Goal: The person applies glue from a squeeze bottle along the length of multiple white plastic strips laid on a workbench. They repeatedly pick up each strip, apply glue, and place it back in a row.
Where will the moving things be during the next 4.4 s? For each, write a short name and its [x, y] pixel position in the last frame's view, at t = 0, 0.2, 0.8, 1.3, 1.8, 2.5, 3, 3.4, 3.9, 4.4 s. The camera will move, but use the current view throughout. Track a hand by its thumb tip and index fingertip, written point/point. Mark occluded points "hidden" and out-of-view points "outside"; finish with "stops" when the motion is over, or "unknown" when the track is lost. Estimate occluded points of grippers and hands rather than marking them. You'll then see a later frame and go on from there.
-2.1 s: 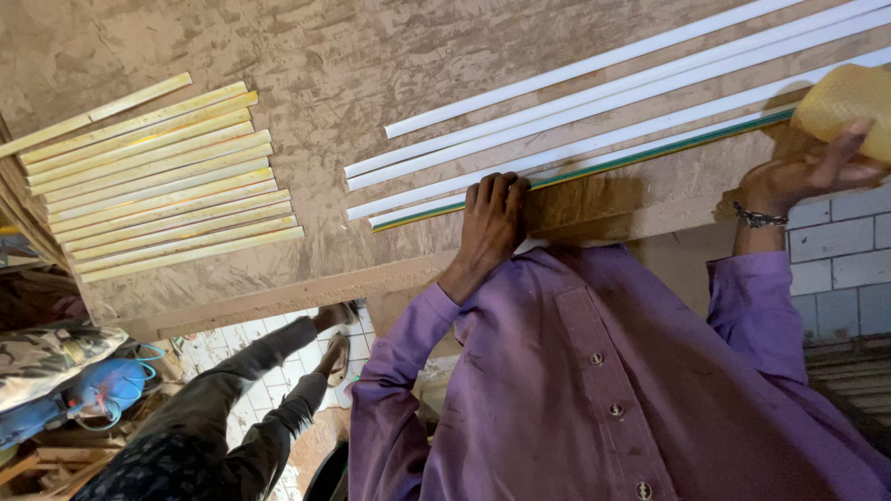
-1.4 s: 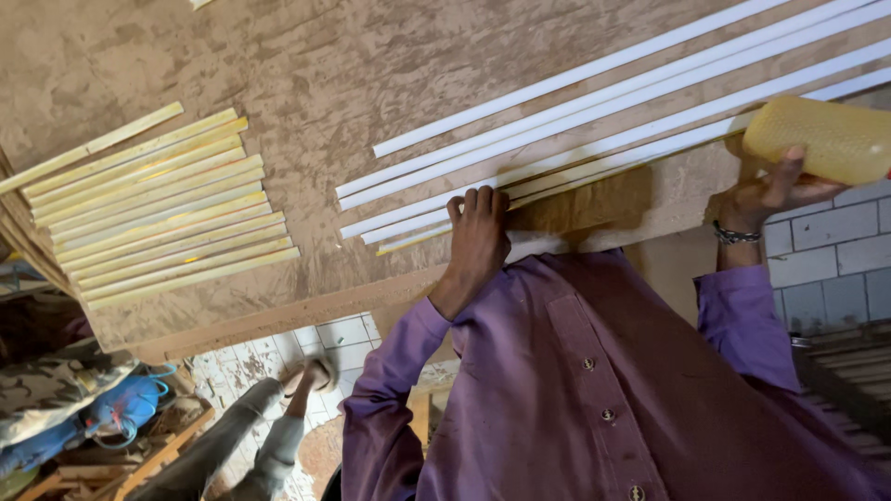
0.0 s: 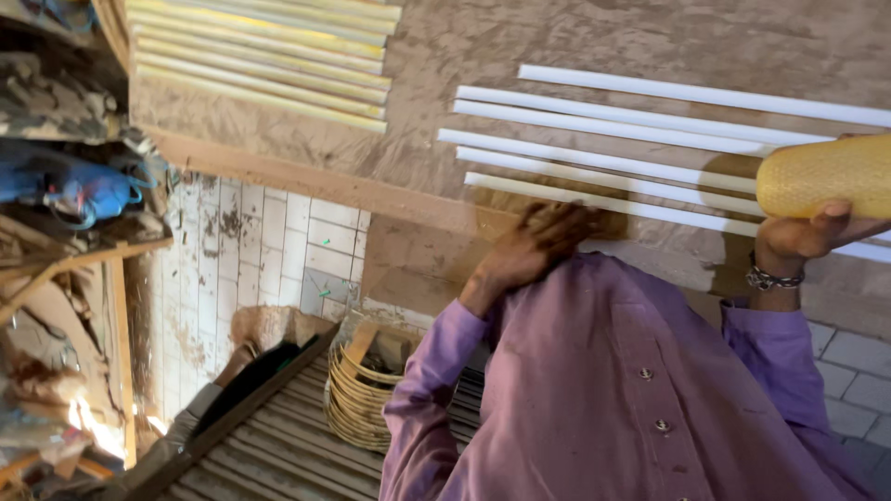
yellow glue squeeze bottle with red nozzle: [830, 178] [812, 174] [758, 175] [753, 167] [779, 163] [817, 122] outside outside outside outside
long white plastic strip: [724, 97] [724, 97] [724, 97] [724, 97] [724, 97] [736, 113] [879, 111] stops
long white plastic strip: [682, 122] [682, 122] [682, 122] [682, 122] [682, 122] [682, 122] [682, 122] [682, 122] [682, 122] outside
long white plastic strip: [679, 138] [679, 138] [679, 138] [679, 138] [679, 138] [679, 138] [679, 138] [679, 138] [679, 138] outside
long white plastic strip: [668, 171] [668, 171] [668, 171] [668, 171] [668, 171] [668, 171] [668, 171] [668, 171] [668, 171] outside
long white plastic strip: [665, 191] [665, 191] [665, 191] [665, 191] [665, 191] [665, 191] [665, 191] [665, 191] [665, 191] outside
long white plastic strip with green and gold face: [663, 213] [663, 213] [663, 213] [663, 213] [663, 213] [663, 213] [663, 213] [663, 213] [663, 213] outside
left hand: [570, 252]/[590, 224] [522, 239]/[530, 207] [485, 244]/[476, 214] [341, 170]/[298, 165] [493, 137]/[450, 91] [557, 126]/[524, 83] [654, 159]/[627, 88] [626, 152]/[614, 99] [643, 153]/[634, 97] [647, 125]/[635, 79]
right hand: [836, 206]/outside [820, 199]/[888, 154] [763, 191]/[843, 147] [786, 172]/[836, 117] [735, 208]/[846, 126] [760, 193]/[838, 140] [828, 112]/outside [801, 12]/outside outside outside

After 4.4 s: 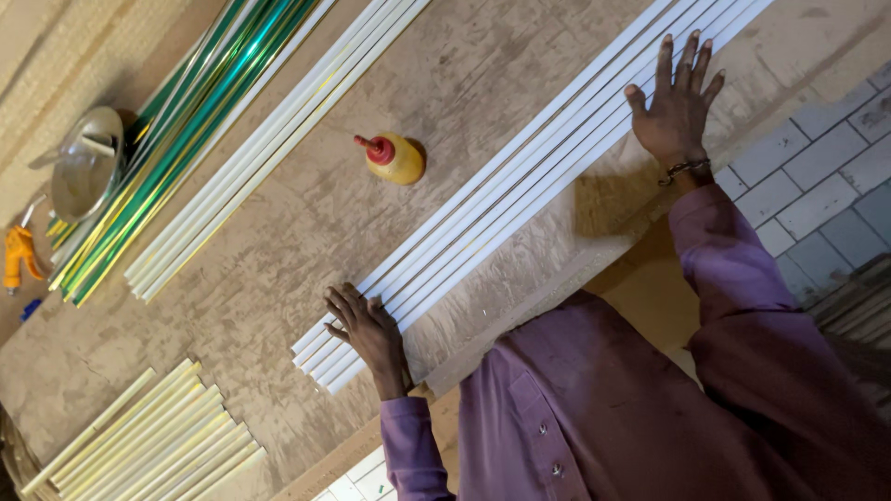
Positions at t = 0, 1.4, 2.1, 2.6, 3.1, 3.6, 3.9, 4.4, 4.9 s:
yellow glue squeeze bottle with red nozzle: [393, 157] [393, 157] [393, 157] [393, 157] [393, 157] [393, 157] [393, 157] [393, 157] [336, 164]
long white plastic strip: [517, 156] [439, 232] stops
long white plastic strip: [523, 164] [447, 240] stops
long white plastic strip: [530, 173] [452, 252] stops
long white plastic strip: [537, 181] [472, 249] stops
long white plastic strip with green and gold face: [544, 189] [456, 276] stops
left hand: [371, 302]/[342, 287] [392, 302]/[377, 284] [412, 313]/[407, 299] [403, 285]/[412, 307] [446, 280]/[448, 275] [440, 278]/[445, 270] [433, 310]/[431, 296] [301, 321]/[267, 325] [313, 331]/[269, 333]
right hand: [628, 86]/[671, 40] [451, 279]/[419, 273] [446, 323]/[418, 293] [494, 297]/[419, 273] [509, 311]/[455, 249] [471, 316]/[440, 244] [524, 242]/[442, 234] [468, 110]/[414, 132] [393, 141]/[395, 112]

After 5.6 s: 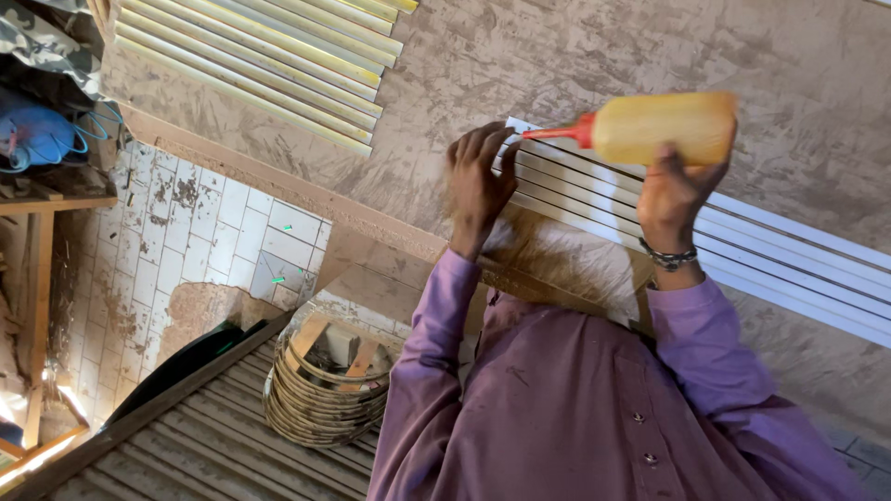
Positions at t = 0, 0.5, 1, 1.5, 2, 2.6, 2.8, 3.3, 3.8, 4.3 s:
yellow glue squeeze bottle with red nozzle: [654, 129] [727, 146] [671, 154] [600, 155] [618, 160] [579, 160] [575, 149] [571, 139] [575, 140] [603, 156]
left hand: [516, 145]/[509, 130] [520, 129]/[518, 126] [519, 154]/[483, 114] [537, 147]/[492, 109] [541, 143]/[497, 102] [540, 143]/[495, 100] [564, 167]/[497, 105] [563, 150]/[522, 73] [534, 147]/[480, 103] [542, 154]/[488, 105]
right hand: [669, 147]/[708, 107] [754, 150]/[733, 124] [653, 161]/[714, 117] [585, 154]/[637, 104] [587, 155]/[650, 107] [564, 152]/[624, 79] [555, 143]/[617, 61] [544, 154]/[576, 73] [568, 138]/[615, 75] [579, 149]/[636, 104]

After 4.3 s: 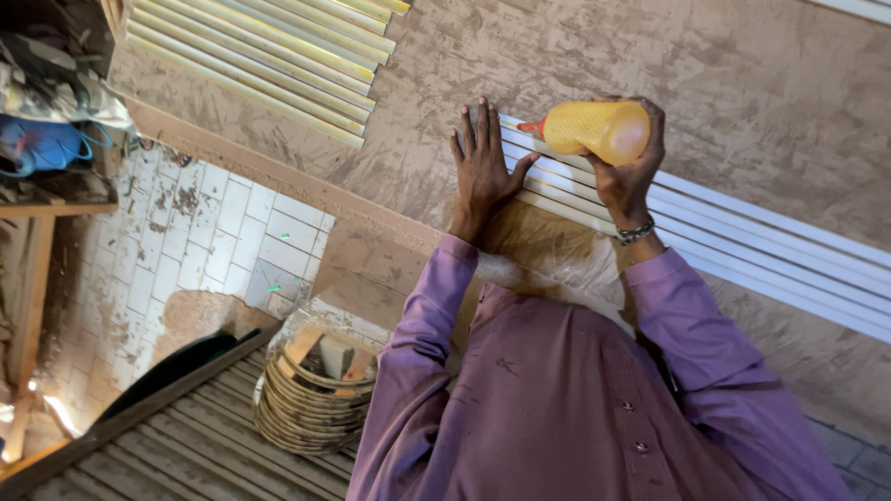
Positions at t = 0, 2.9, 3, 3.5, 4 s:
yellow glue squeeze bottle with red nozzle: [594, 131] outside outside outside outside
left hand: [538, 154]/[488, 106] [782, 147]/[758, 107] [783, 144]/[761, 104] [776, 187]/[794, 172] [863, 221]/[880, 181]
right hand: [573, 142]/[625, 101] outside outside outside outside

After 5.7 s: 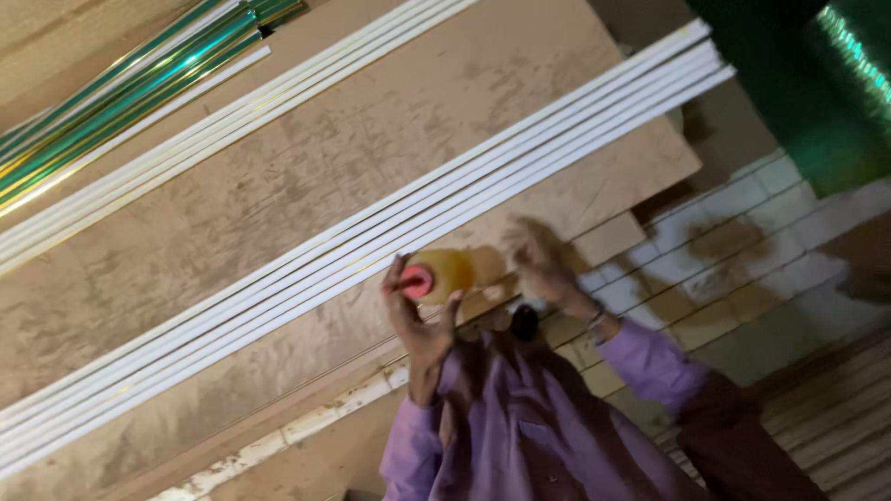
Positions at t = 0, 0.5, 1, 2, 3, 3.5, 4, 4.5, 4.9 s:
yellow glue squeeze bottle with red nozzle: [434, 277] [561, 163] [566, 157] [605, 163] [605, 163] [515, 292] outside outside outside
long white plastic strip: [334, 231] [334, 231] [410, 140] [434, 132] [418, 155] [283, 223] [176, 296] [109, 366] [74, 392]
left hand: [457, 290]/[397, 261] [507, 243]/[461, 227] [489, 210]/[448, 232] [591, 136]/[558, 128] [563, 165]/[552, 180] [479, 256]/[442, 306] [418, 444]/[380, 495] [248, 498]/outside outside
right hand: [514, 249]/[512, 236] [690, 27]/[703, 4] [652, 34]/[634, 14] [633, 56]/[604, 54] [575, 78]/[536, 76] [394, 171]/[348, 169] [242, 271]/[196, 272] [107, 381]/[61, 388] outside

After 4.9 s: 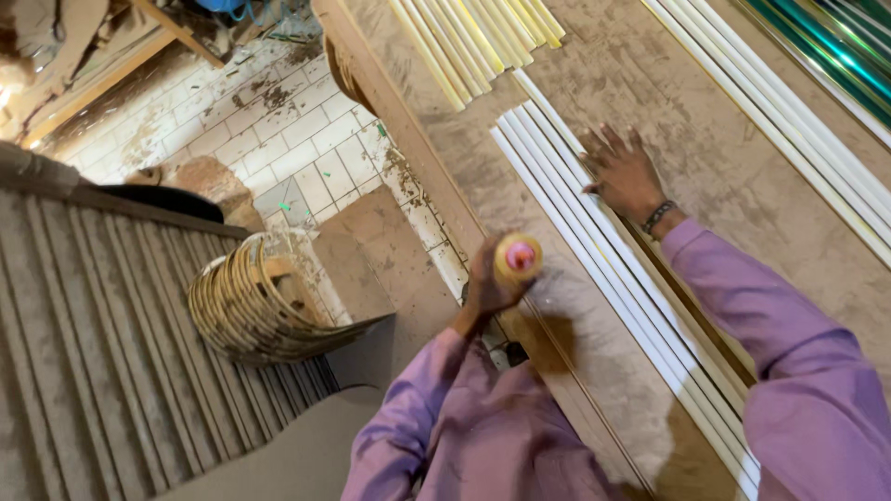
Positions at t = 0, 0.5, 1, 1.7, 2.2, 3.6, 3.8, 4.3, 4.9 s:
yellow glue squeeze bottle with red nozzle: [518, 259] [504, 86] [515, 89] [523, 90] [522, 96] [709, 484] [716, 488] [710, 481] [706, 469]
long white plastic strip: [654, 264] [617, 177] [708, 204] [682, 171] [678, 187] [794, 379] [847, 363] [863, 266] [879, 259]
left hand: [538, 275]/[503, 233] [527, 163]/[499, 117] [524, 178]/[505, 123] [524, 180]/[511, 124] [532, 178]/[512, 127] [737, 313]/[752, 305] [742, 229]/[748, 234] [767, 155]/[770, 149] [793, 175]/[807, 166]
right hand: [584, 193]/[582, 155] [560, 118]/[561, 80] [632, 165]/[638, 135] [614, 136]/[617, 98] [620, 150]/[622, 114] [658, 451]/outside [657, 448]/outside [643, 431]/[685, 486] [638, 418]/[679, 471]

